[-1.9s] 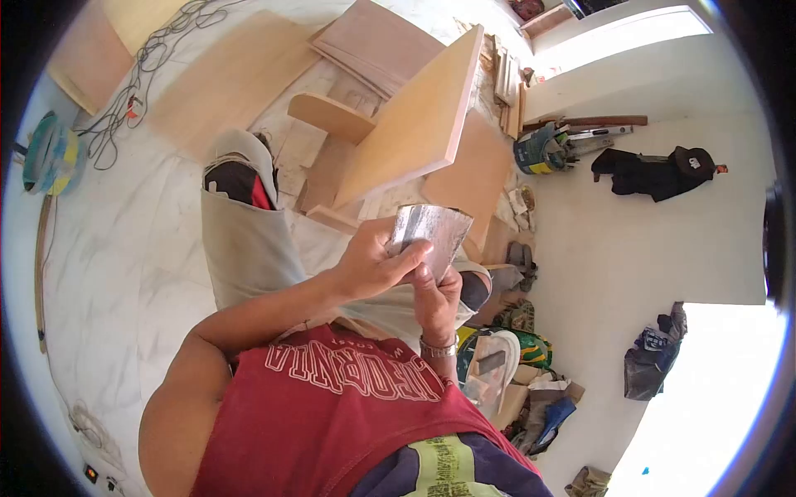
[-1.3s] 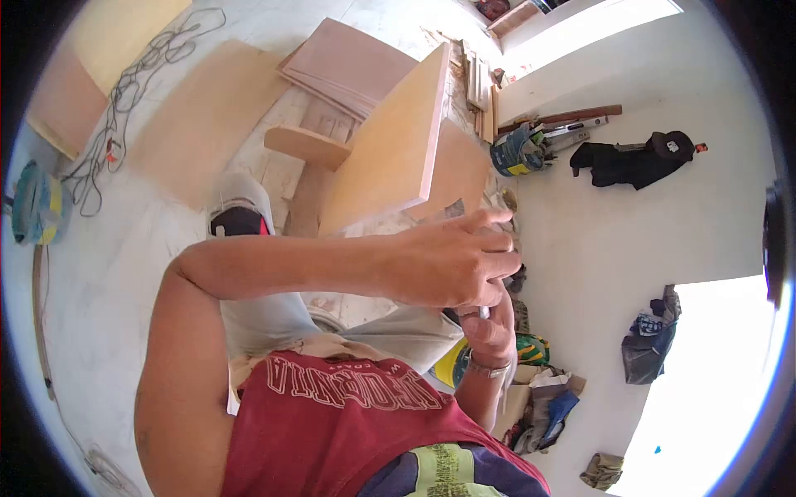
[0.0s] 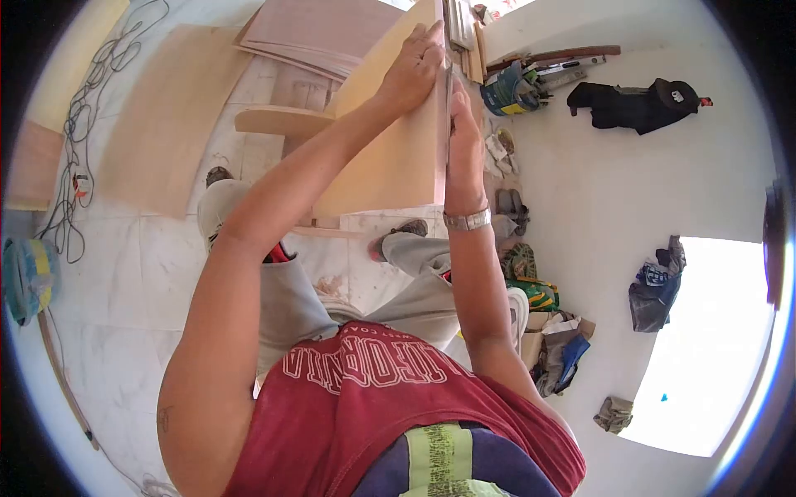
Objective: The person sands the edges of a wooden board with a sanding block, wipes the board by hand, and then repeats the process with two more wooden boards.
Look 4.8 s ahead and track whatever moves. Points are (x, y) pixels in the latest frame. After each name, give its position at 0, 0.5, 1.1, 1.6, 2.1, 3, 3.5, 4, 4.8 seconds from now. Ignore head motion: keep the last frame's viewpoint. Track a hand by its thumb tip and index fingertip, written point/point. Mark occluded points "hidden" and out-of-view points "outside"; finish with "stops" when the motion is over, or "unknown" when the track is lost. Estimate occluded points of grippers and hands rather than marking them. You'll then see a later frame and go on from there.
sanding block: (448, 97) (447, 104) outside (446, 30) (441, 2) (442, 51) (442, 90) (445, 156) (452, 163)
light wooden board: (396, 124) (392, 122) (390, 108) (396, 113) (399, 105) (396, 130) (399, 125) (394, 115) (388, 116)
left hand: (439, 46)/(441, 22) (430, 68)/(422, 42) (432, 84)/(430, 53) (435, 84)/(434, 48) (427, 77)/(433, 45) (423, 79)/(429, 48) (436, 72)/(438, 40) (438, 78)/(437, 61) (440, 77)/(442, 62)
right hand: (462, 99)/(445, 81) (459, 98)/(438, 85) outside (465, 25)/(437, 23) (440, 6)/outside (466, 23)/(442, 16) (468, 83)/(443, 61) (482, 149)/(451, 128) (482, 177)/(444, 149)

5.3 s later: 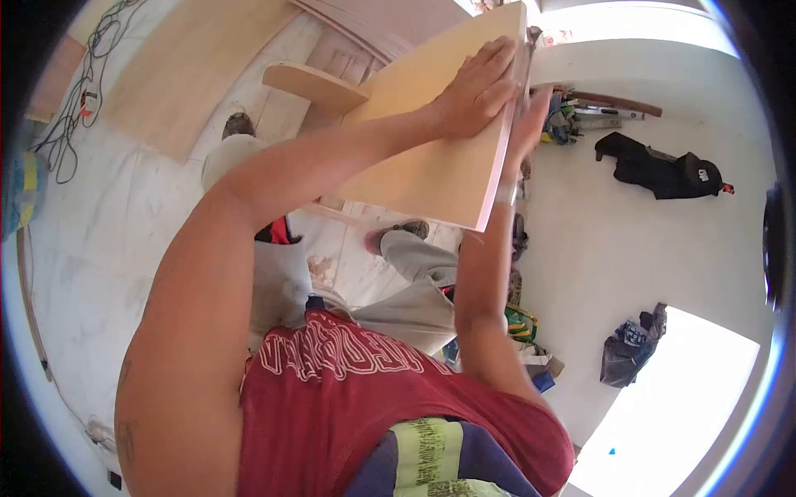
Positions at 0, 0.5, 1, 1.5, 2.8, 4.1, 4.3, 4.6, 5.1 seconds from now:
sanding block: (527, 77) (532, 33) (497, 220) (486, 225) (487, 210) (526, 83) (476, 236) (527, 13) (480, 243)
light wooden board: (435, 124) (447, 110) (466, 135) (456, 158) (453, 124) (442, 123) (447, 127) (447, 115) (451, 126)
left hand: (510, 95)/(511, 83) (506, 95)/(513, 82) (501, 86)/(520, 64) (530, 89)/(525, 94) (509, 89)/(516, 79) (509, 87)/(517, 61) (506, 91)/(523, 68) (510, 77)/(507, 45) (502, 82)/(508, 53)
right hand: (545, 96)/(522, 71) (559, 37)/(519, 15) (485, 267)/(494, 204) (486, 261)/(486, 195) (535, 217)/(503, 161) (558, 111)/(526, 80) (528, 239)/(496, 176) (553, 9)/outside (509, 251)/(502, 186)

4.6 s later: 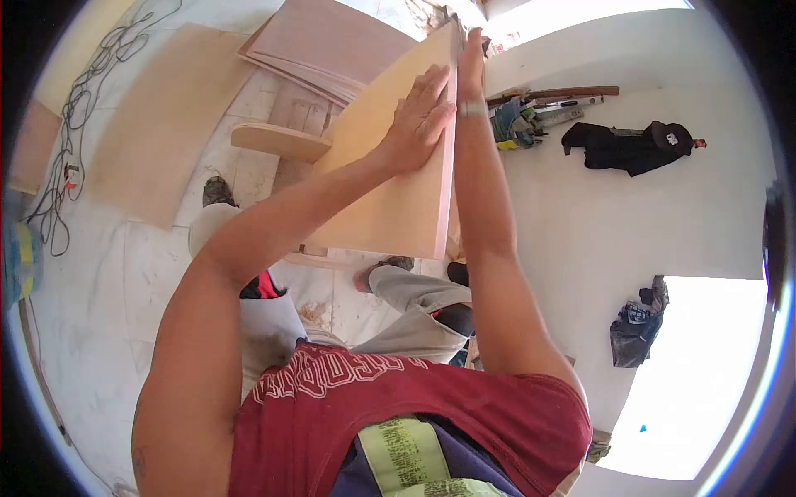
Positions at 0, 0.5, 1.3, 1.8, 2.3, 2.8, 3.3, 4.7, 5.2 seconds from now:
sanding block: (458, 35) (439, 271) (435, 263) (451, 17) (429, 263) (452, 29) (432, 259) (440, 148) (429, 159)
left hand: (445, 106)/(440, 74) (439, 113)/(442, 82) (438, 123)/(440, 91) (432, 128)/(436, 94) (428, 132)/(432, 97) (429, 137)/(432, 100) (426, 148)/(428, 112) (460, 78)/(448, 61) (448, 71)/(438, 53)
right hand: (479, 24)/(453, 21) (463, 274)/(453, 213) (449, 232)/(462, 187) (449, 14)/(448, 15) (452, 211)/(458, 177) (450, 20)/(443, 19) (450, 214)/(456, 180) (449, 171)/(442, 137) (439, 169)/(435, 135)

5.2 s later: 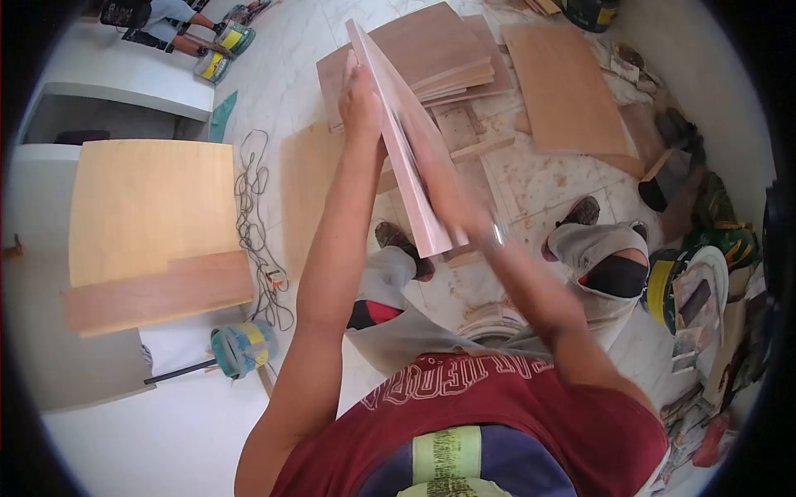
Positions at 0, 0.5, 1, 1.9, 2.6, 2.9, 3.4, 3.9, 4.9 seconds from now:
sanding block: (410, 149) (359, 36) (365, 45) (374, 125) (411, 235) (349, 35) (492, 344) (535, 165) (530, 190)
light wooden board: (404, 143) (413, 144) (419, 140) (423, 144) (424, 148) (421, 152) (424, 170) (428, 158) (446, 169)
left hand: (359, 68)/(357, 54) (362, 65)/(358, 49) (356, 67)/(354, 51) (383, 125)/(376, 98) (382, 132)/(378, 104) (382, 139)/(372, 108) (348, 166)/(356, 131) (396, 80)/(405, 60) (468, 257)/(466, 225)
right hand: (418, 153)/(407, 121) (360, 14)/(349, 27) (359, 25)/(357, 26) (374, 137)/(366, 102) (411, 242)/(398, 188) (357, 51)/(356, 39) (496, 343)/(498, 287) (550, 147)/(528, 144) (537, 164)/(524, 156)

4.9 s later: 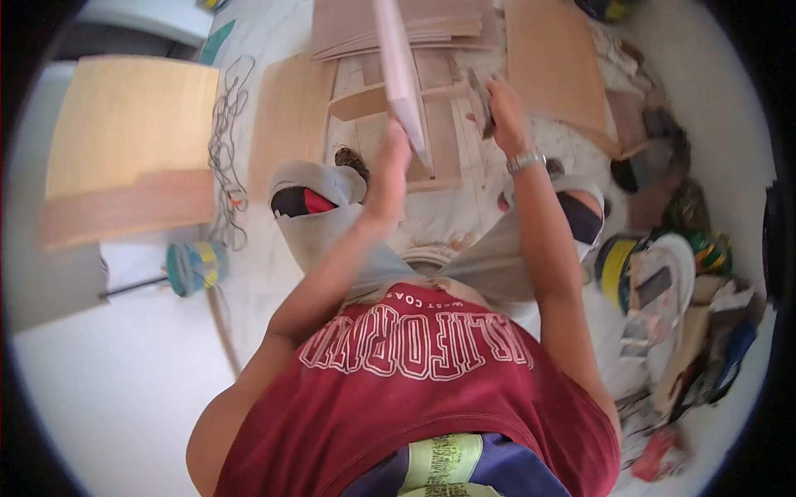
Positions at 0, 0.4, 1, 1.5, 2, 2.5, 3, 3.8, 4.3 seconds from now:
sanding block: (479, 104) (452, 190) (446, 195) (468, 165) (444, 185) (419, 145) (468, 133) hidden hidden
light wooden board: (400, 77) (400, 77) (400, 77) (415, 57) (387, 64) (271, 46) (352, 24) (464, 167) (417, 141)
left hand: (393, 130)/(404, 115) (423, 206)/(450, 195) (393, 188)/(409, 176) (424, 10)/outside outside (90, 176)/(95, 79) (122, 118)/(136, 101) (388, 283)/(412, 260) (419, 240)/(458, 200)
right hand: (488, 79)/(478, 75) (465, 184)/(459, 172) (452, 189)/(449, 190) (464, 165)/(467, 163) (444, 170)/(446, 172) (438, 121)/(422, 121) (491, 103)/(477, 103) (517, 160)/(501, 142) (479, 201)/(467, 180)

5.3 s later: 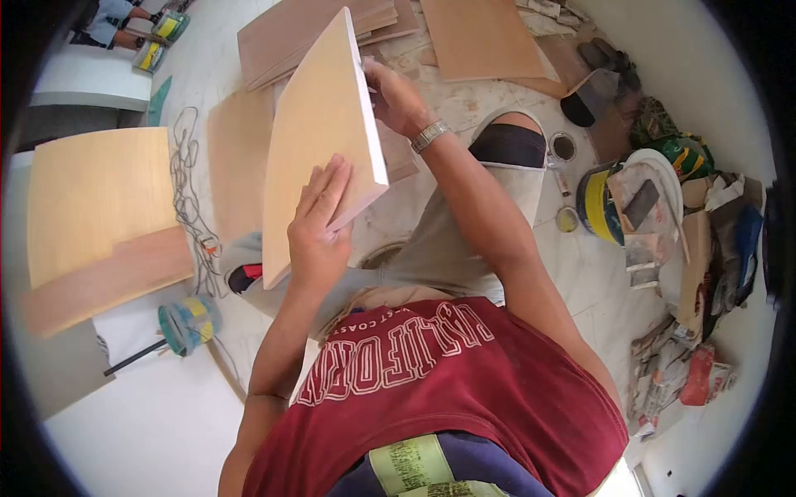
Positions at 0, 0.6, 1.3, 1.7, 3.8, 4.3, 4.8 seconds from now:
sanding block: (369, 87) hidden hidden hidden hidden hidden (351, 120)
light wooden board: (321, 149) (344, 144) (198, 10) (219, 25) hidden hidden (305, 75)
left hand: (348, 208)/(345, 163) (279, 170)/(283, 171) (164, 123)/(151, 121) (182, 132)/(155, 130) unknown
right hand: (362, 65)/(349, 74) (392, 92)/(388, 96) (338, 24)/(345, 12) (355, 24)/(356, 8) unknown

